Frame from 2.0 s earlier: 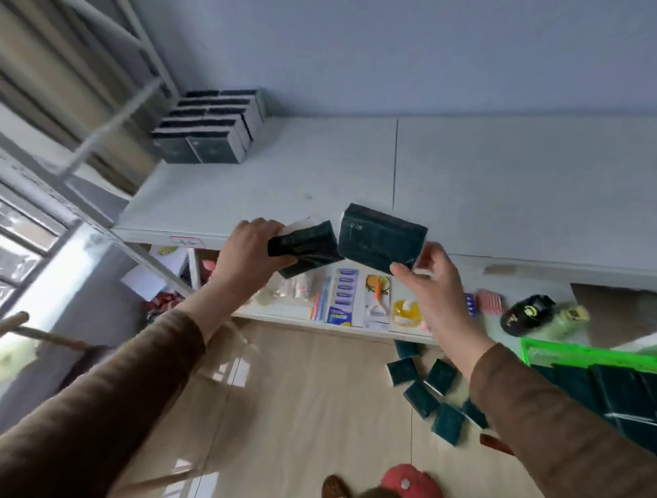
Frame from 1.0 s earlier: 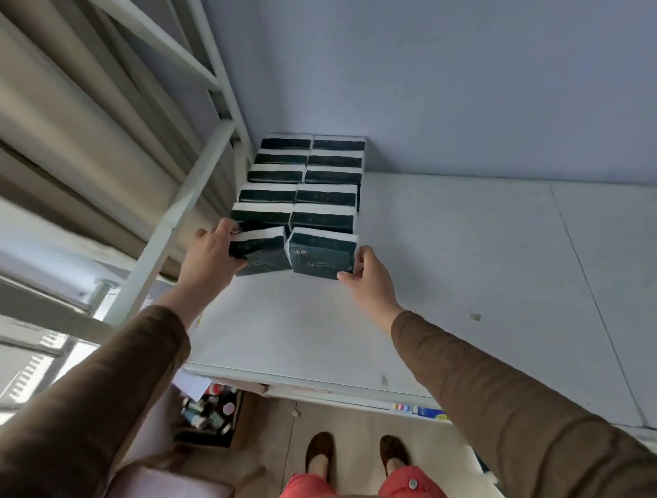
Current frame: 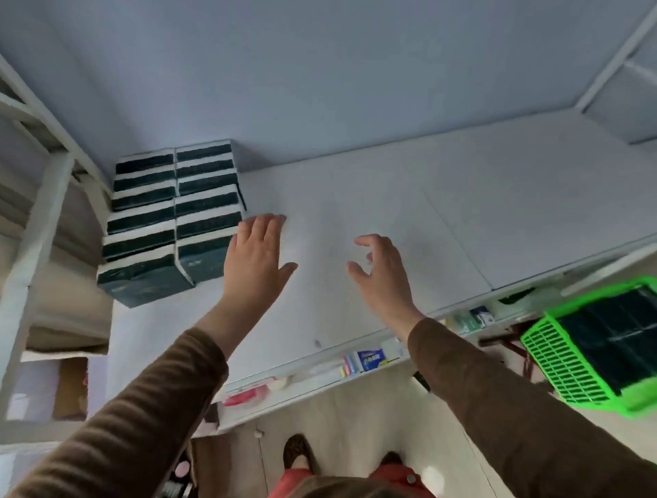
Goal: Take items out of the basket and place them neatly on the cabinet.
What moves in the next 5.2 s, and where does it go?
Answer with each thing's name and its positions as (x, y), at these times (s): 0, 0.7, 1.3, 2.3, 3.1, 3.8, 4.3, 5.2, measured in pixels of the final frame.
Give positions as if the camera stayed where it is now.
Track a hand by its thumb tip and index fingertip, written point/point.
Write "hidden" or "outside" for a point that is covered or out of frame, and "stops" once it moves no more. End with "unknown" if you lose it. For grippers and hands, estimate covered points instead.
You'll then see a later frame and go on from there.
dark green tissue pack: hidden hidden (652, 329) (616, 329) (626, 304) (396, 267) (284, 167) (263, 157)
dark green tissue pack: hidden hidden outside (641, 349) outside (482, 246) (344, 157) (305, 147)
left hand: (297, 264)/(280, 218) (646, 384)/(644, 348) (647, 330)/(643, 313) (608, 316)/(617, 310) (640, 319)/(627, 310) (405, 288)/(386, 267) (277, 171)/(270, 150) (262, 168)/(254, 142)
right hand: (352, 264)/(357, 243) outside outside (650, 354)/(643, 367) outside (510, 261)/(512, 247) (360, 168)/(373, 161) (332, 159)/(341, 143)

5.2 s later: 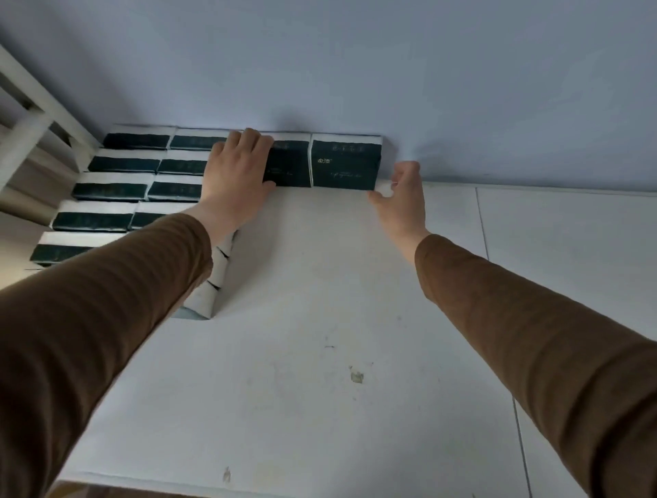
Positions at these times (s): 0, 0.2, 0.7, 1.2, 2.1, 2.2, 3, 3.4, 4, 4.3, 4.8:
dark green tissue pack: outside outside outside outside outside outside outside outside outside (325, 295) (283, 183)
dark green tissue pack: outside outside outside outside outside outside outside outside outside (442, 334) (348, 189)
left hand: (267, 183)/(265, 145) (301, 225)/(298, 189) outside/(505, 463) outside outside outside outside outside outside (299, 310)/(290, 265) (265, 193)/(259, 156)
right hand: (372, 192)/(394, 171) (394, 237)/(410, 208) outside outside outside outside outside outside outside (455, 350)/(477, 339) (364, 202)/(379, 199)

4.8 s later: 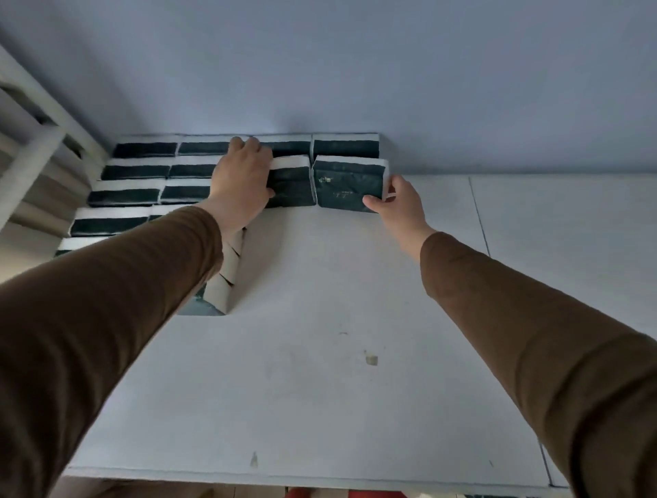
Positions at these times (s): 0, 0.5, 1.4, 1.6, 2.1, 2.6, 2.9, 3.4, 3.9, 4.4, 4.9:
dark green tissue pack: (288, 182) (290, 179) hidden hidden hidden hidden hidden hidden (277, 174) stops
dark green tissue pack: outside outside outside outside outside outside outside outside outside (324, 267) (284, 204)
dark green tissue pack: outside outside outside outside outside outside outside outside outside (451, 285) (355, 207)
left hand: (271, 192)/(264, 157) (283, 202)/(283, 162) outside outside outside outside outside outside outside (299, 279)/(292, 242) (265, 214)/(259, 179)
right hand: (365, 196)/(379, 193) (382, 216)/(403, 196) outside outside outside outside outside outside outside (474, 308)/(493, 269) (372, 223)/(386, 190)

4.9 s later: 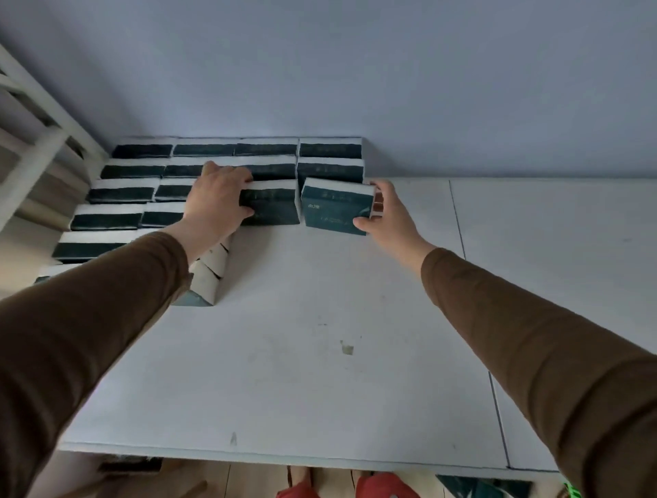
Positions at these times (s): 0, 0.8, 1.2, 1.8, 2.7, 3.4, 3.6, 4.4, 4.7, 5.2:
dark green tissue pack: outside outside outside outside outside outside outside (270, 242) (260, 226) (256, 228)
dark green tissue pack: outside outside outside outside outside outside outside (358, 256) (327, 228) (325, 230)
left hand: (252, 211)/(247, 179) (261, 228)/(245, 183) (457, 402)/(455, 352) outside outside/(634, 483) outside outside (250, 253)/(242, 220) (241, 236)/(230, 199) (245, 239)/(235, 196)
right hand: (353, 222)/(367, 191) (362, 256)/(386, 229) (555, 453)/(568, 413) outside outside outside outside (379, 275)/(392, 258) (341, 245)/(361, 227) (343, 248)/(367, 229)

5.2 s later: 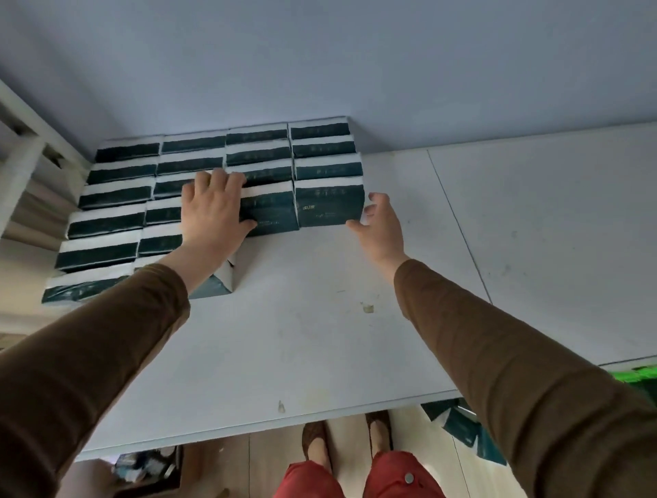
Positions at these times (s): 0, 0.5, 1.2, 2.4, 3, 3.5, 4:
dark green tissue pack: hidden hidden outside outside outside (498, 406) (306, 252)
dark green tissue pack: hidden hidden outside outside outside (643, 407) (389, 248)
left hand: (255, 224)/(240, 182) (506, 329)/(512, 286) outside (626, 396)/(633, 391) outside (434, 391)/(413, 364) (276, 258)/(268, 226)
right hand: (348, 220)/(366, 200) (589, 358)/(592, 334) outside outside outside (604, 391)/(608, 365) (397, 263)/(403, 246)

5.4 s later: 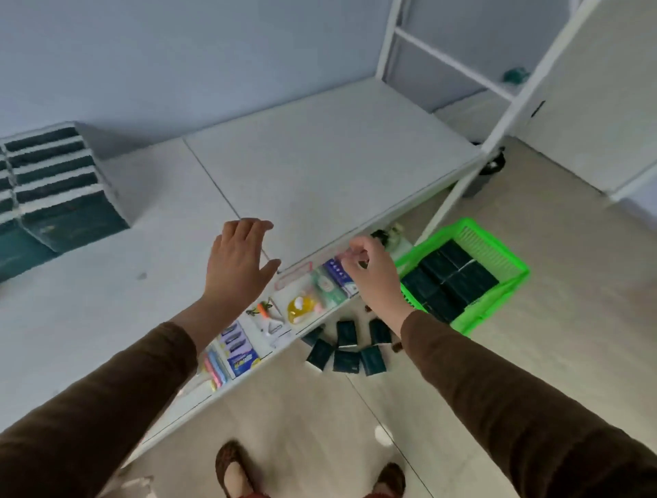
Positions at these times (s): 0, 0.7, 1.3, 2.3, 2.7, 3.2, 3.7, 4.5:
dark green tissue pack: hidden (477, 252) (452, 264) (422, 244) (237, 317) outside outside outside
dark green tissue pack: hidden (497, 273) (467, 286) (462, 232) (314, 258) (126, 254) (70, 236) (63, 234)
left hand: (277, 262)/(268, 229) (456, 277)/(452, 261) (435, 268)/(440, 251) (408, 262)/(389, 247) (214, 343)/(184, 322) outside outside (109, 273)/(88, 232)
right hand: (344, 261)/(347, 247) (496, 296)/(498, 291) (464, 297)/(461, 304) (464, 254)/(466, 247) (329, 273)/(330, 256) (167, 261)/(170, 243) (123, 248)/(128, 229) (218, 274)/(223, 256)

